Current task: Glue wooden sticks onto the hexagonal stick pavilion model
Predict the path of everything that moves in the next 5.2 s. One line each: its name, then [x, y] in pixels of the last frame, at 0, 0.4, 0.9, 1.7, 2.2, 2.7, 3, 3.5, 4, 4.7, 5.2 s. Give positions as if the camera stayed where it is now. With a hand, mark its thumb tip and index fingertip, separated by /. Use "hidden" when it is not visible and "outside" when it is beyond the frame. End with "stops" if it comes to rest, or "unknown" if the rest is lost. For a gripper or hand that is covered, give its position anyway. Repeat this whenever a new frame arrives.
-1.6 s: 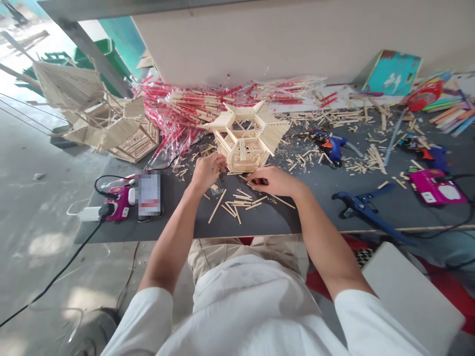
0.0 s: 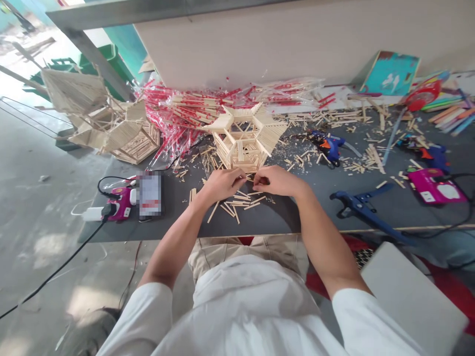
blue hot glue gun with orange trigger: [331, 146] [331, 146] [331, 146] [331, 146] [328, 144] [319, 135] [309, 125] [291, 130] [282, 134] [281, 134] [288, 130]
left hand: [244, 179]/[245, 179] [245, 180]/[246, 179] [258, 186]/[253, 164] [247, 180]/[255, 164] [245, 182]/[253, 165] [245, 179]/[250, 162] [246, 180]/[250, 162] stops
right hand: [256, 188]/[256, 187] [258, 192]/[261, 193] [252, 176]/[259, 179] [309, 151]/[311, 151] [325, 154]/[340, 143] unknown

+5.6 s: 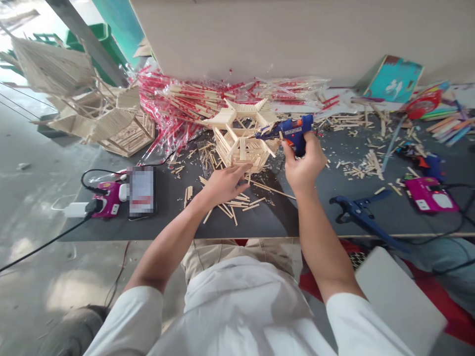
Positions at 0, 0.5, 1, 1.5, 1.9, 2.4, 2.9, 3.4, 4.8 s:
blue hot glue gun with orange trigger: [294, 130] [291, 131] [292, 132] [297, 130] [324, 125] [339, 144] [333, 149] stops
short wooden stick: hidden hidden hidden hidden hidden hidden hidden [254, 168] [244, 163]
left hand: [247, 184]/[252, 166] [247, 185]/[251, 167] [247, 186]/[251, 167] [247, 186]/[251, 168] [247, 186]/[251, 168] [249, 187]/[252, 167] [248, 185]/[255, 166] [247, 184]/[255, 163] [242, 168]/[233, 178]
right hand: [283, 145]/[296, 131] [284, 145]/[297, 130] [285, 144]/[297, 131] [283, 143]/[301, 134] [297, 137]/[321, 133] [316, 153]/[329, 150] [287, 150]/[289, 153] [250, 174]/[251, 175] [249, 159]/[251, 170]

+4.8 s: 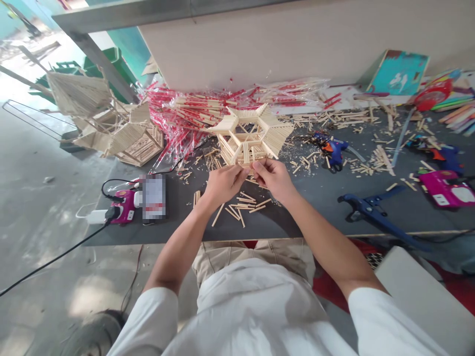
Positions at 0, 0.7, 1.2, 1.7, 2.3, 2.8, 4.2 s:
left hand: [247, 171]/[238, 181] [248, 175]/[244, 181] [247, 176]/[245, 181] [248, 178]/[244, 183] [248, 178]/[245, 183] [247, 171]/[230, 178] [247, 165]/[236, 150]
right hand: [253, 162]/[255, 173] [251, 158]/[255, 173] [250, 157]/[254, 173] [250, 155]/[252, 172] [254, 158]/[249, 167] [259, 168]/[256, 165] [245, 169]/[249, 148]

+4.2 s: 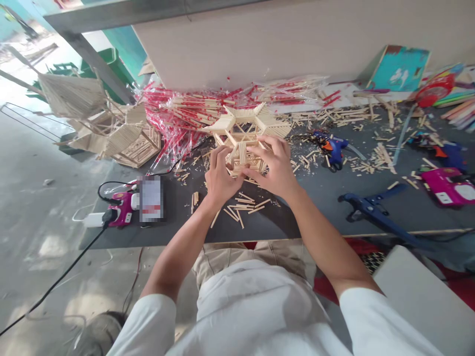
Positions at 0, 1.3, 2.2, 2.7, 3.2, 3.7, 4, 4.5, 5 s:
right hand: [243, 170]/[246, 148] [245, 166]/[245, 149] [245, 166]/[245, 149] [246, 166]/[244, 148] [246, 165]/[242, 143] [241, 167]/[237, 143] [241, 163]/[238, 139] [245, 140]/[243, 139] [238, 142]/[238, 141]

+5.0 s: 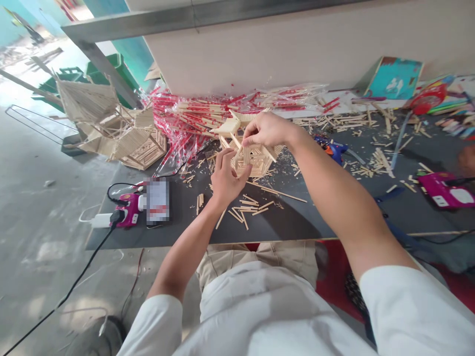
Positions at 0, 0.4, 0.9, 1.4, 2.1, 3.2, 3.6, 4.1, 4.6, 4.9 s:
right hand: [244, 145]/[245, 145] [246, 140]/[247, 144] [247, 144]/[245, 145] [245, 143]/[241, 143] [276, 117]/[271, 123] [293, 146]/[297, 151] [297, 144]/[296, 146] [296, 143]/[302, 148] [291, 150]/[291, 145] [291, 149]/[294, 146]

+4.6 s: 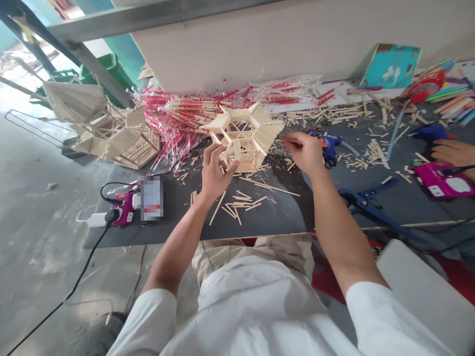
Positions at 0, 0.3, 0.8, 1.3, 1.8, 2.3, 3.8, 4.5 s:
blue hot glue gun with orange trigger: [330, 145] [330, 145] [330, 145] [330, 145] [330, 145] [330, 145] [323, 121] [282, 131]
right hand: [282, 144]/[282, 139] [282, 143]/[285, 140] [279, 145]/[285, 130] [298, 124]/[292, 128] [364, 114]/[361, 111] [328, 125]/[329, 120] [310, 134]/[318, 121] [277, 143]/[281, 130]

